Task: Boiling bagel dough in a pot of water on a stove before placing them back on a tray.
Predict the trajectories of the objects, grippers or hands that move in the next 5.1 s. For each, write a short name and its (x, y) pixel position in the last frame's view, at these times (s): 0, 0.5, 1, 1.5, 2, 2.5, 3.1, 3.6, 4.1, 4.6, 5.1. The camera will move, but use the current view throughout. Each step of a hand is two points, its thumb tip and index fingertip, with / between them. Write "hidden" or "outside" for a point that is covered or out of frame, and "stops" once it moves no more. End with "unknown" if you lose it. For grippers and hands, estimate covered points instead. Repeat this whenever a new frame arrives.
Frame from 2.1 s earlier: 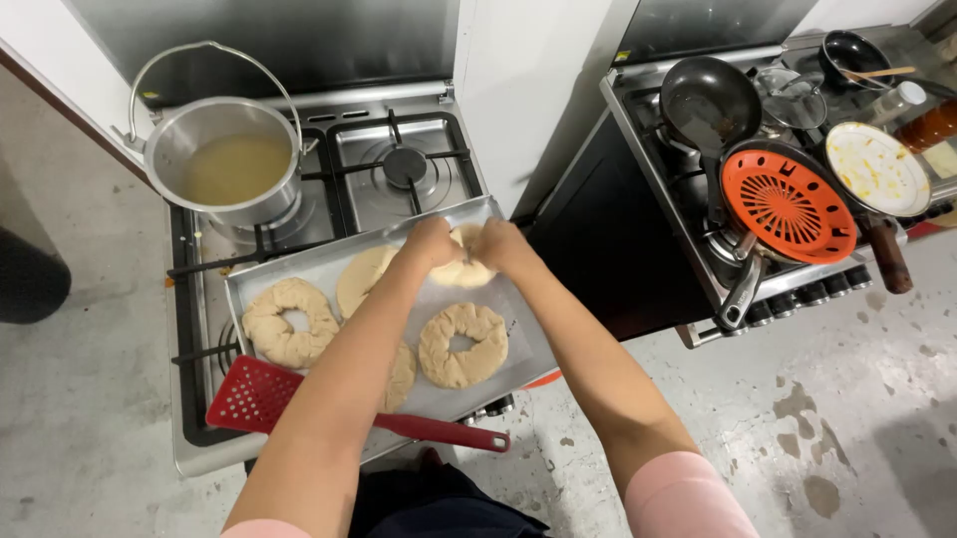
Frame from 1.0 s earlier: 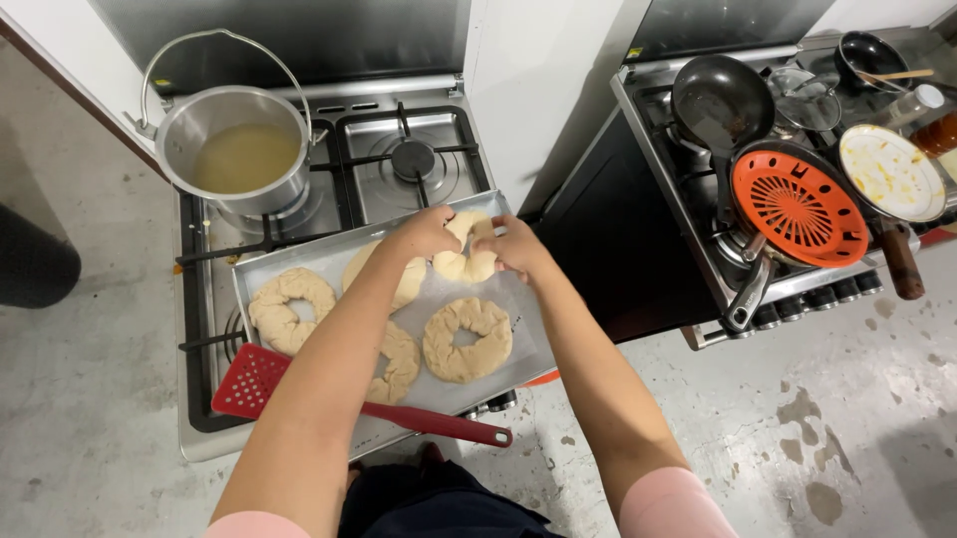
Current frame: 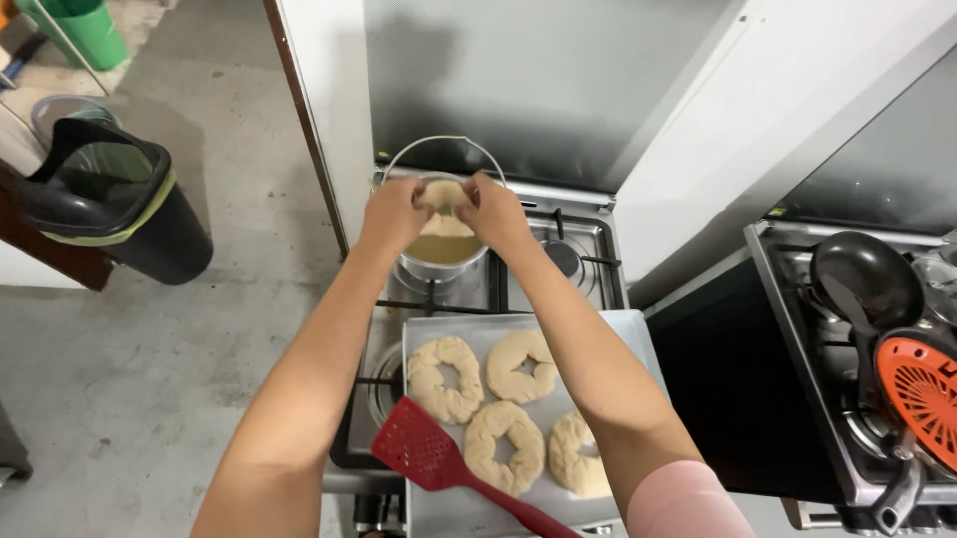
smooth bagel dough ring: (444, 209) (447, 234) (439, 236) stops
red slotted spatula: (476, 483) (476, 483) (476, 483) (478, 488) (483, 458) (685, 437) (690, 467) (662, 447) (622, 441) (644, 454) (691, 401)
left hand: (434, 208)/(421, 190) (419, 230)/(421, 227) (274, 227)/(294, 204) (301, 452)/(321, 429) (350, 488)/(368, 473) (484, 427)/(482, 419) (488, 411)/(476, 405) (477, 399)/(470, 398) (462, 441)/(451, 432) (463, 440)/(454, 436) (460, 405)/(454, 398)
right hand: (457, 207)/(470, 189) (464, 233)/(468, 229) (640, 276)/(640, 266) outside/(569, 525) outside/(567, 526) outside/(767, 515) (780, 531)/(740, 483) (780, 535)/(747, 488) (704, 520)/(695, 477) (736, 527)/(723, 489) (771, 438)/(766, 410)

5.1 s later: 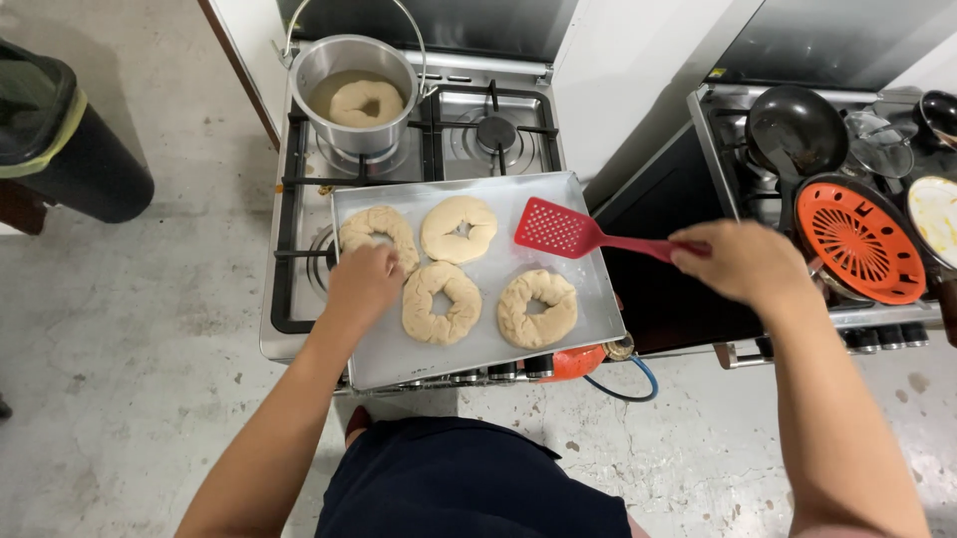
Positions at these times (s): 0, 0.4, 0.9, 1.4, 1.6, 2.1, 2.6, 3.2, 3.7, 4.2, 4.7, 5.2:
red slotted spatula: (616, 242) (568, 229) (528, 240) (542, 234) (546, 233) (543, 240) (630, 241) (512, 265) (504, 202) (462, 202) (364, 258) (394, 243)
smooth bagel dough ring: (459, 230) (463, 232) (458, 234) (470, 228) (479, 226) (466, 238) (460, 231) (445, 235) stops
left hand: (397, 267)/(392, 264) (424, 228)/(424, 221) (420, 226)/(422, 223) (478, 252)/(452, 206) (485, 260)/(478, 211) (497, 252)/(512, 231) (478, 240)/(481, 215) (386, 257)/(378, 223) (237, 248)/(216, 211) (163, 221)/(153, 184) (212, 211)/(214, 177) (153, 210)/(152, 176)
right hand: (679, 254)/(678, 233) (636, 222)/(627, 208) (585, 246)/(578, 234) (593, 235)/(588, 224) (603, 235)/(599, 226) (593, 243)/(590, 234) (701, 261)/(701, 247) (557, 332)/(547, 320) (530, 280)/(526, 258) (444, 281)/(459, 258) (342, 357)/(369, 327) (370, 331)/(397, 303)

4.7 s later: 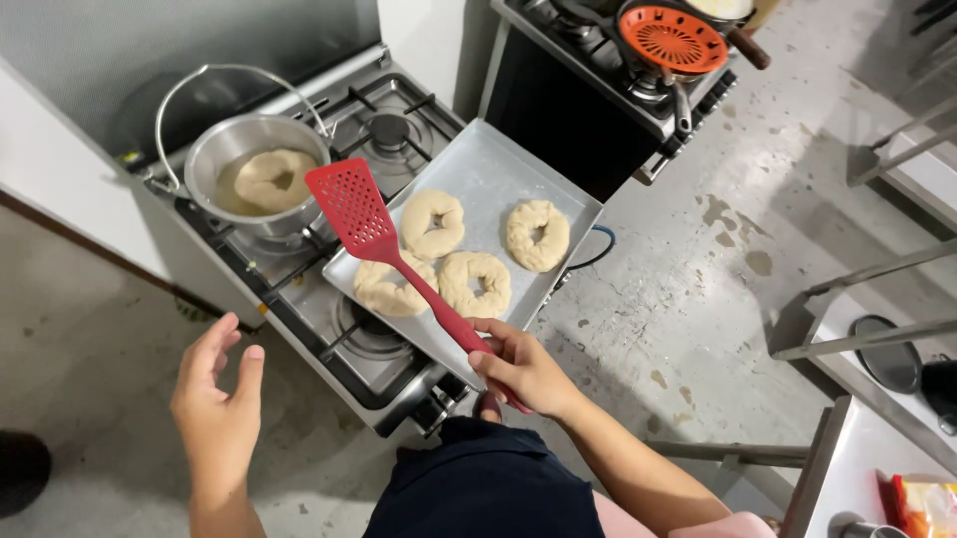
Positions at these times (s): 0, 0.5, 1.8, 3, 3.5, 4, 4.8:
red slotted spatula: (416, 281) (431, 251) (438, 218) (430, 225) (423, 217) (343, 134) (324, 186)
left hand: (252, 349)/(227, 319) (207, 387)/(175, 361) (230, 355)/(203, 330) (225, 360)/(201, 335) (223, 359)/(198, 335) (193, 355)/(165, 332) (255, 325)/(233, 297)
right hand: (472, 359)/(459, 328) (476, 324)/(464, 294) (482, 278)/(470, 253) (469, 280)/(458, 258) (467, 280)/(461, 248) (405, 150)/(394, 140) (251, 121)/(251, 116)

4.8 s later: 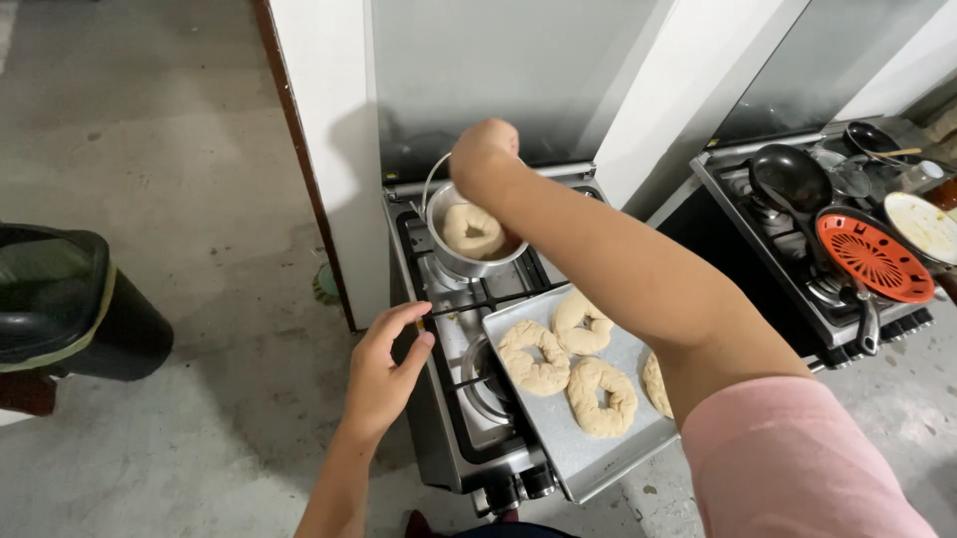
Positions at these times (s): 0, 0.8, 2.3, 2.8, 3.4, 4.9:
smooth bagel dough ring: (473, 232) (457, 229) (460, 230) (454, 226) (476, 235) (467, 228)
red slotted spatula: (505, 245) (528, 241) (523, 243) (521, 253) (544, 251) (539, 183)
left hand: (431, 335)/(425, 305) (401, 320)/(394, 291) (377, 342)/(375, 316) (375, 340)/(369, 316) (393, 333)/(387, 310) (320, 374)/(311, 350)
right hand: (482, 177)/(482, 173) (575, 244)/(570, 233) (569, 263)/(567, 251) (579, 274)/(569, 269) (604, 265)/(581, 289) (613, 164)/(589, 155)

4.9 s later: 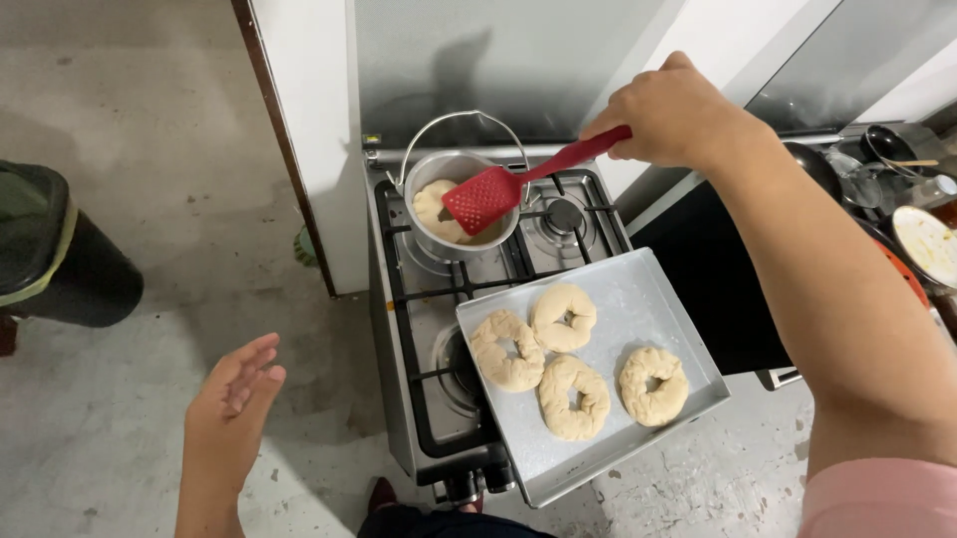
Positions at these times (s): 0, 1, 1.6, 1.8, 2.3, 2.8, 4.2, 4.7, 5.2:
smooth bagel dough ring: (447, 211) (447, 211) (447, 211) (447, 211) (447, 211) (447, 211) (447, 211) (456, 224) (462, 227)
red slotted spatula: (535, 173) (549, 159) (567, 247) (565, 252) (619, 230) (592, 243) (558, 251) (517, 234) (540, 195)
left hand: (279, 369)/(272, 341) (295, 364)/(289, 336) (307, 342)/(303, 312) (309, 343)/(306, 312) (287, 355)/(284, 324) (277, 360)/(277, 331) (286, 367)/(286, 335) (277, 370)/(276, 339) (276, 369)/(274, 338)
right hand: (619, 159)/(594, 146) (637, 164)/(608, 148) (618, 306)/(627, 280) (616, 315)/(626, 289) (667, 314)/(685, 288) (641, 318)/(656, 294) (621, 291)/(625, 274) (538, 237)/(566, 252) (584, 209)/(597, 207)

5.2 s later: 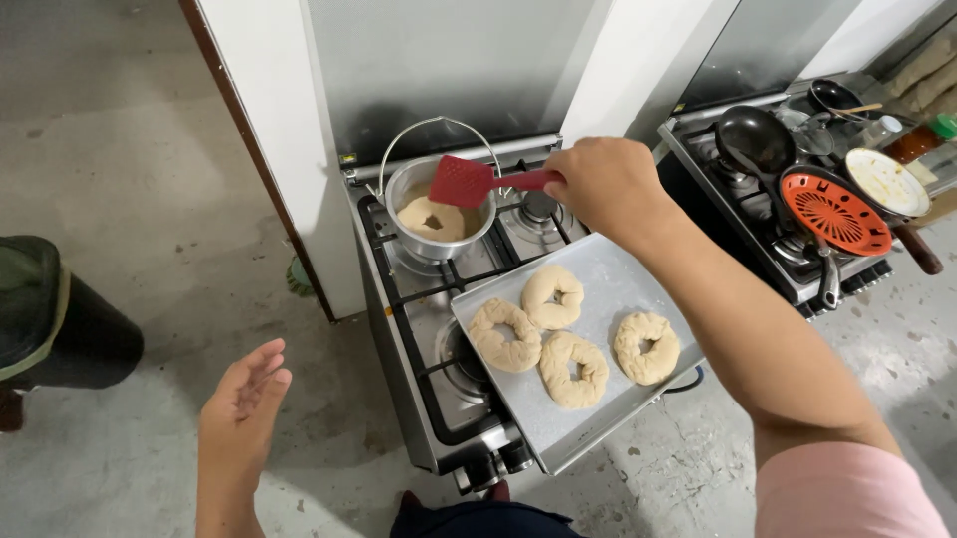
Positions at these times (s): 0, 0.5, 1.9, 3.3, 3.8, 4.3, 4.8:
smooth bagel dough ring: (432, 221) (432, 221) (434, 212) (438, 189) (435, 195) (432, 209) (418, 221)
red slotted spatula: (505, 181) (475, 174) (503, 187) (501, 224) (493, 226) (490, 211) (491, 182)
left hand: (282, 374)/(277, 347) (306, 363)/(300, 336) (325, 358)/(318, 333) (321, 352)/(313, 329) (304, 355)/(298, 329) (282, 370)/(277, 341) (263, 377)/(260, 348)
right hand: (547, 187)/(558, 185) (520, 188)/(517, 184) (542, 161)/(537, 152) (563, 257)/(559, 240) (551, 253)/(553, 235) (520, 208)/(526, 198) (519, 181)/(530, 170)

